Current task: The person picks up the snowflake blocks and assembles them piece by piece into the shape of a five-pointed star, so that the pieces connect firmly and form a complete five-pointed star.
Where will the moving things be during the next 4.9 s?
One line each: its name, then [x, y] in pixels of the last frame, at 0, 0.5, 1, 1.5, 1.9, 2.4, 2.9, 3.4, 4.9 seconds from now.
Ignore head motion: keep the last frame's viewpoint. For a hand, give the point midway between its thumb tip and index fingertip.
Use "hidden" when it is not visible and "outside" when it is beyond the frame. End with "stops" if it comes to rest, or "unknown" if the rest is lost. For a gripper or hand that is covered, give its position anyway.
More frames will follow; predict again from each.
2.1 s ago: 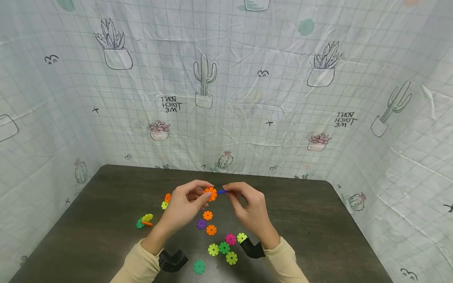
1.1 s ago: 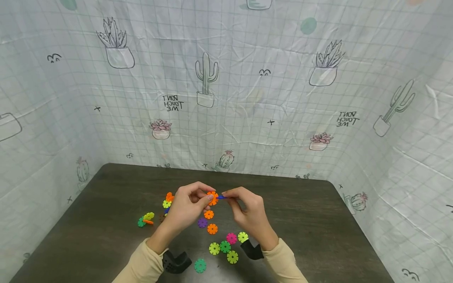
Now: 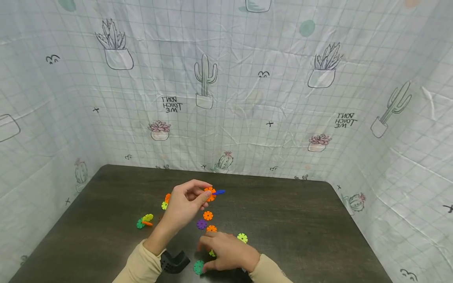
orange snowflake block: [210, 193] [210, 195] [206, 193] [210, 194] [211, 197] [211, 199] [207, 211] [192, 204] [162, 236]
blue snowflake block: [219, 192] [219, 193] [216, 188] [217, 187] [218, 189] [218, 192] [213, 204] [200, 198] [169, 228]
teal green snowflake block: [199, 267] [199, 268] [208, 218] [221, 196] [221, 198] [220, 201] [213, 213] [200, 207] hidden
left hand: [220, 190] [219, 191] [216, 189] [218, 191] [219, 193] [218, 196] [215, 207] [203, 202] [212, 222]
right hand: [209, 258] [208, 266] [216, 220] [231, 196] [232, 198] [231, 200] [225, 210] [226, 207] [240, 228]

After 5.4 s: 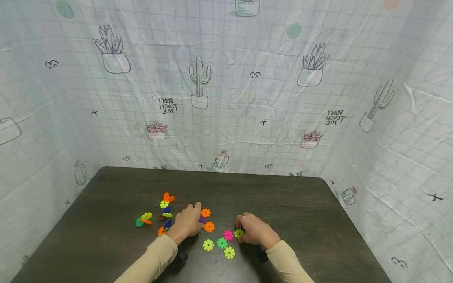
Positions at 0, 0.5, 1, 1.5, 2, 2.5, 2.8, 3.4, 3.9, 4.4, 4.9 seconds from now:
purple snowflake block: [202, 222] [207, 201] [212, 193] [212, 195] [211, 196] [211, 197] [209, 196] [203, 192] [202, 192] [203, 195] [207, 196]
lime yellow snowflake block: [239, 233] [230, 210] [223, 191] [220, 194] [217, 195] [217, 196] [216, 193] [210, 186] [208, 185] [209, 186] [214, 188]
pink snowflake block: [228, 235] [228, 235] [228, 235] [228, 235] [228, 235] [228, 235] [228, 235] [226, 235] [227, 235] [226, 198] [218, 195]
left hand: [211, 218] [217, 197] [222, 189] [222, 191] [221, 192] [221, 191] [219, 191] [216, 189] [215, 189] [216, 190] [220, 191]
right hand: [245, 234] [238, 211] [233, 192] [231, 194] [230, 194] [228, 196] [228, 194] [233, 237] [235, 235] [233, 199] [229, 194]

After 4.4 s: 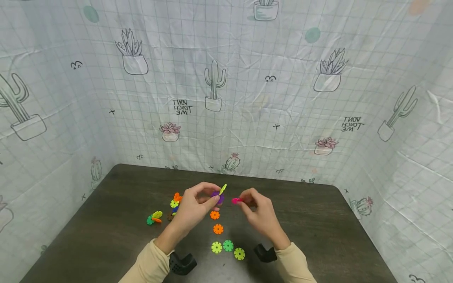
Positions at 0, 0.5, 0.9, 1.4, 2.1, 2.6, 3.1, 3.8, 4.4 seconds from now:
purple snowflake block: [217, 198] [221, 199] [223, 202] [218, 204] [208, 198] stops
lime yellow snowflake block: [223, 189] [227, 192] [228, 194] [225, 194] [215, 191] stops
pink snowflake block: [237, 201] [231, 199] [231, 200] [225, 203] [218, 199] stops
orange snowflake block: [218, 230] [218, 230] [218, 230] [218, 230] [218, 230] [218, 230] [222, 230] [227, 198] [228, 197]
left hand: [228, 193] [232, 194] [234, 198] [229, 199] [219, 193] [219, 189] [218, 189] [218, 192] [220, 191]
right hand: [244, 202] [241, 198] [242, 199] [237, 202] [240, 189] [224, 226] [229, 229] [236, 197] [235, 197]

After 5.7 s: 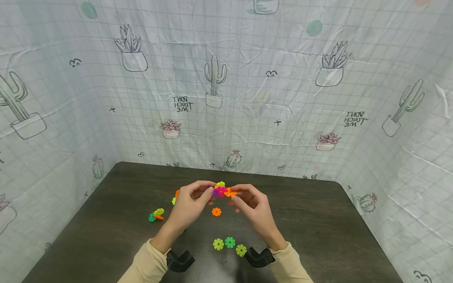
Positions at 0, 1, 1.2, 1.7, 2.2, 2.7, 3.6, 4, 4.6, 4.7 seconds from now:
orange snowflake block: hidden hidden hidden hidden [172, 228] [179, 228] [245, 182] [242, 182] stops
blue snowflake block: hidden hidden hidden hidden [179, 221] [197, 211] [236, 189] [233, 189] stops
teal green snowflake block: [182, 227] [182, 227] [182, 227] [182, 227] [182, 227] [187, 226] [242, 195] [239, 194] [235, 194] [234, 194]
purple snowflake block: [214, 192] [209, 186] [205, 190] [190, 189] [180, 181] [184, 182] [201, 182] stops
lime yellow snowflake block: [221, 185] [213, 198] [210, 203] [192, 199] [182, 189] [187, 190] [204, 191] stops
pink snowflake block: [221, 192] [217, 191] [214, 193] [198, 194] [189, 186] [192, 187] [209, 188] stops
orange snowflake block: [229, 193] [225, 194] [221, 197] [205, 200] [197, 190] [201, 190] [217, 192] [220, 193] stops
left hand: [224, 188] [221, 188] [221, 190] [210, 195] [201, 187] [204, 187] [222, 189] [225, 190] stops
right hand: [240, 193] [235, 195] [232, 195] [221, 195] [182, 221] [188, 225] [247, 182] stops

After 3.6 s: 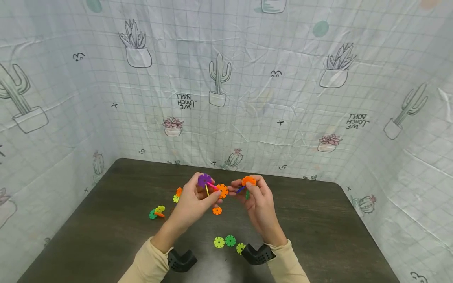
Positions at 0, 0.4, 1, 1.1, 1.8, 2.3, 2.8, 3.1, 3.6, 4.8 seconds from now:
orange snowflake block: [249, 182] [246, 182] [245, 181] [244, 181] [241, 182] [242, 181] [241, 183] [242, 183] [239, 182] [231, 165]
blue snowflake block: [240, 189] [237, 188] [236, 188] [235, 188] [232, 188] [233, 188] [233, 189] [233, 190] [231, 187] [224, 172]
teal green snowflake block: [248, 194] [245, 194] [240, 193] [239, 193] [236, 194] hidden hidden hidden [236, 192] [230, 177]
purple snowflake block: [205, 181] [207, 182] [208, 183] [207, 183] [205, 185] [207, 186] [210, 185] [209, 188] [205, 187] [195, 178]
pink snowflake block: [213, 186] [216, 188] [216, 187] [216, 187] [214, 189] [216, 189] [215, 190] [215, 192] [212, 190] [205, 180]
orange snowflake block: [222, 191] [225, 192] [226, 191] [225, 191] [224, 191] [225, 192] [224, 193] [225, 194] [221, 191] [216, 178]
orange snowflake block: [217, 210] [217, 210] [217, 210] [217, 210] [217, 210] [217, 210] [217, 210] [217, 210] [217, 210] [224, 190]
left hand: [225, 188] [229, 189] [230, 189] [230, 189] [229, 191] [230, 190] [223, 183] [222, 185] [219, 182] [212, 174]
right hand: [251, 181] [251, 180] [251, 180] [250, 181] [246, 183] [246, 183] [246, 184] [246, 183] [254, 173] [233, 190]

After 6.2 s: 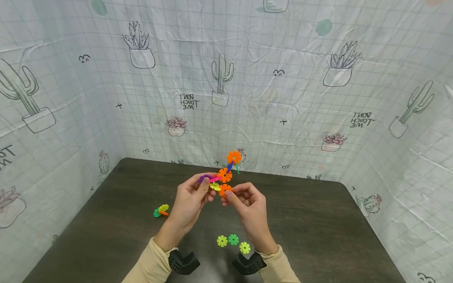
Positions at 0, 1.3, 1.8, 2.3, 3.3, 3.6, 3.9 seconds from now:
orange snowflake block: [234, 157] [235, 163] [233, 163] [235, 161] [206, 150] [211, 150] [214, 150]
blue snowflake block: [230, 167] [230, 172] [229, 172] [232, 170] [201, 158] [206, 159] [207, 158]
teal green snowflake block: [238, 168] [237, 174] [236, 174] [238, 171] [208, 160] [213, 160] [214, 160]
purple snowflake block: [204, 180] [205, 183] [204, 184] [207, 184] [174, 171] [177, 171] [179, 170]
lime yellow snowflake block: [215, 187] [215, 191] [215, 192] [219, 189] [184, 177] [188, 176] [189, 176]
pink snowflake block: [214, 179] [214, 184] [214, 184] [217, 182] [184, 169] [188, 170] [190, 169]
orange snowflake block: [224, 175] [224, 180] [224, 181] [226, 177] [194, 167] [199, 166] [200, 166]
orange snowflake block: [225, 190] [224, 195] [223, 195] [226, 189] [195, 180] [199, 180] [199, 180]
left hand: [222, 177] [221, 181] [221, 182] [225, 182] [198, 173] [202, 173] [201, 172]
right hand: [236, 191] [234, 195] [233, 195] [237, 190] [192, 197] [183, 205] [187, 209]

